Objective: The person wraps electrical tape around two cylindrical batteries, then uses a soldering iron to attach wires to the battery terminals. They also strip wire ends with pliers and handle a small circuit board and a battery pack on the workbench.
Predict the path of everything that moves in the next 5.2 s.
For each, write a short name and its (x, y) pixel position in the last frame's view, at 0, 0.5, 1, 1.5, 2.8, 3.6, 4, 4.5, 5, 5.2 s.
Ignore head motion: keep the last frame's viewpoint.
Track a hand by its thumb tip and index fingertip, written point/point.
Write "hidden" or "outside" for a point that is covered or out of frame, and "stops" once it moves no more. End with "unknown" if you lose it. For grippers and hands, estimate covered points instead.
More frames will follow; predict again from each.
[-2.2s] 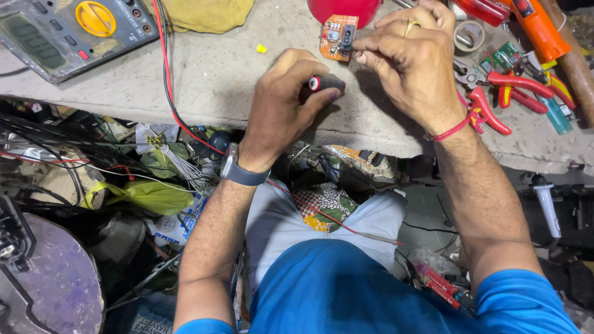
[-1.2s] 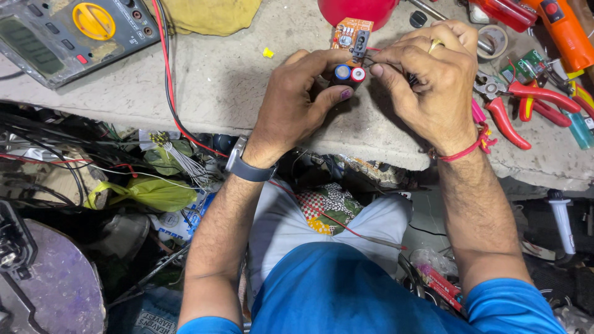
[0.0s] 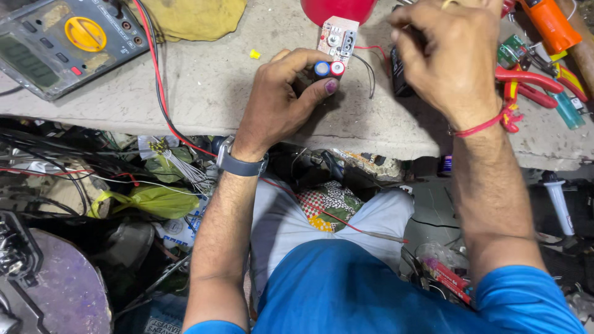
taped two-cell battery pack: (328, 71) (336, 67) (354, 73) (358, 76) (372, 73) (371, 75) (370, 80) stops
orange circuit board with wires: (338, 39) (331, 31) (331, 31) (331, 35) hidden (328, 20) stops
grey soldering iron: (559, 204) (559, 204) (559, 204) (559, 204) (559, 204) (559, 204) (559, 204) (559, 204) (575, 192) (570, 187)
left hand: (334, 83)/(329, 60) (351, 79)/(345, 56) (367, 89)/(370, 42) (365, 96)/(359, 52) (349, 43)/(354, 38) (346, 60)/(363, 47) (332, 70)/(360, 57) (345, 70)/(358, 59) (346, 72)/(358, 60) (349, 76)/(361, 58)
right hand: (406, 44)/(400, 33) (378, 41)/(377, 36) (379, 56)/(392, 45) (359, 113)/(386, 75) (360, 85)/(387, 56) (365, 89)/(395, 63) (446, 164)/(469, 163) (580, 218)/(538, 206) outside/(577, 242) outside/(589, 253)

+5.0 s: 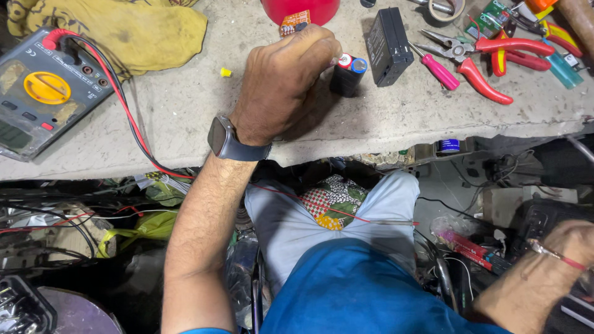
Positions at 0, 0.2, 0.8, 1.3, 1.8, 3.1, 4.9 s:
grey soldering iron: (581, 148) (575, 147) (485, 127) (468, 123) (475, 112) (557, 89) outside
small green solder wire box: (492, 18) (492, 18) (492, 18) (492, 18) (492, 18) (492, 18) (516, 18)
left hand: (322, 70)/(331, 56) (326, 73)/(334, 53) (321, 64)/(335, 50) (326, 62)/(337, 52) (325, 62)/(337, 52) (320, 61)/(335, 51) (449, 111)/(456, 60)
right hand: outside/(591, 194) outside (498, 100)/(522, 92) (496, 94)/(494, 96) (498, 88)/(493, 98) (591, 91)/(568, 91) (495, 57)/outside

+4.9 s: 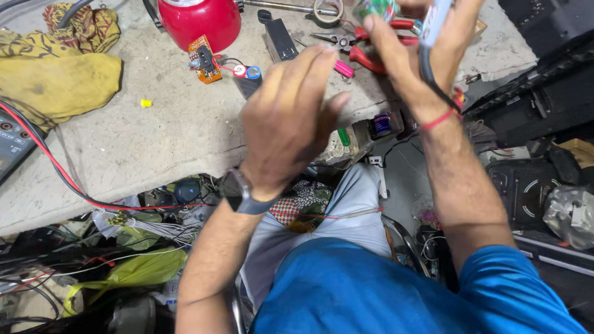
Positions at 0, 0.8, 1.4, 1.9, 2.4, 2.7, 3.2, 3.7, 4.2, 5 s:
grey soldering iron: (434, 23) (535, 42) hidden hidden outside outside outside outside (400, 11) (396, 30)
small green solder wire box: (375, 9) hidden hidden hidden (224, 114) (232, 112) (236, 106) (238, 102) stops
left hand: (340, 95)/(323, 51) (382, 103)/(369, 101) (363, 121)/(379, 92) (350, 114)/(346, 103) (243, 95)/(236, 98) (253, 96)/(247, 99) (256, 93)/(252, 95) (258, 89)/(254, 94) (257, 84)/(253, 89) (263, 77)/(244, 82)
right hand: (373, 43)/outside (455, 48)/(544, 8) unknown

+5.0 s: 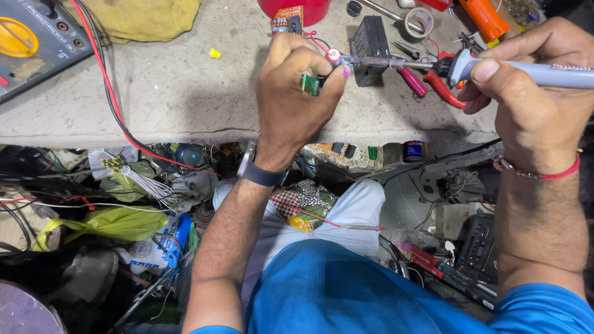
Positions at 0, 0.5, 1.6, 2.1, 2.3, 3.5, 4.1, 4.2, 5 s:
taped two-cell battery pack: (338, 63) (338, 72) (338, 72) (328, 72) stops
orange circuit board with wires: (288, 21) (288, 21) (288, 21) (288, 21) (288, 21) (289, 47) hidden hidden hidden
grey soldering iron: (492, 71) (491, 82) (530, 66) (419, 93) (417, 95) (376, 76) stops
small green solder wire box: (311, 84) hidden hidden (253, 84) hidden hidden (203, 59) stops
left hand: (343, 72)/(322, 69) (353, 82)/(325, 70) (355, 80)/(325, 71) (295, 76)/(258, 37) (232, 43)/(201, 2) (314, 33)/(316, 24) (330, 38)/(330, 30) (332, 39)/(326, 32) (323, 45)/(338, 30)
right hand: (490, 68)/(498, 71) (486, 76)/(501, 76) (550, 82)/(532, 79) (393, 99)/(419, 72) (372, 90)/(417, 72) (326, 87)/(376, 62) stops

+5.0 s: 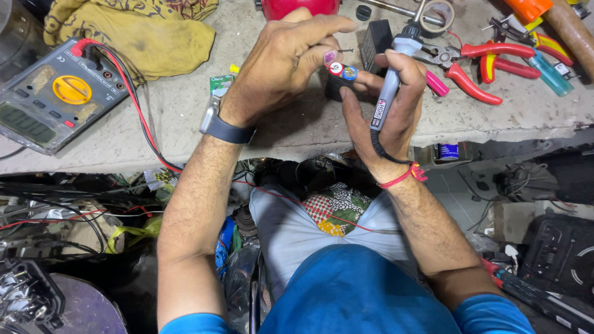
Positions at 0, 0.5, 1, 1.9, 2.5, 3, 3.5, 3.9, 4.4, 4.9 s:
grey soldering iron: (394, 76) (393, 75) (391, 78) (507, 129) (489, 129) (453, 158) (436, 160) (539, 135) outside outside
left hand: (330, 54)/(344, 37) (339, 65)/(341, 61) (338, 70)/(342, 66) (342, 61)/(347, 63) (342, 63)/(347, 64) (342, 60)/(339, 62) (346, 59)/(349, 58) (343, 57)/(350, 57) (325, 66)/(330, 61) (319, 62)/(329, 55)
right hand: (345, 92)/(391, 61) (346, 91)/(391, 61) (347, 92)/(391, 60) (515, 113)/(510, 120) (491, 106)/(490, 117) (435, 131)/(454, 130) (412, 131)/(435, 128) (555, 146)/(548, 135) outside outside

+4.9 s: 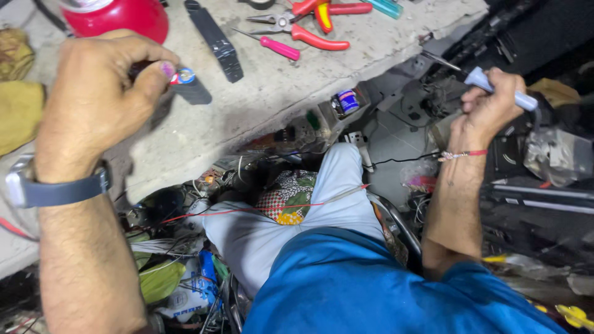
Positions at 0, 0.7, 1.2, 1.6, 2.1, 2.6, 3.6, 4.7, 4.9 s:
taped two-cell battery pack: (189, 86) (189, 86) (191, 80) (195, 82) (231, 91) (219, 101) (219, 98) (237, 96) (236, 96)
orange circuit board with wires: hidden (145, 75) (128, 60) (135, 66) (146, 73) stops
grey soldering iron: (492, 86) (486, 91) (434, 83) stops
short thin wire piece: hidden hidden hidden hidden outside (287, 58) (250, 117) (254, 118) (256, 117)
left hand: (161, 70)/(168, 59) (118, 50)/(113, 53) (209, 100)/(174, 78) (189, 76)/(168, 68) (216, 72)/(215, 58) (237, 126)/(203, 76) (219, 131)/(213, 107) (241, 125)/(235, 104) (245, 125)/(237, 100)
right hand: (504, 74)/(497, 79) (496, 78)/(489, 85) (371, 71)/(381, 79) (305, 38)/(294, 13) (344, 11)/(334, 1) (289, 71)/(291, 50) (264, 119)/(260, 113) (256, 116)/(267, 109) (256, 113)/(261, 95)

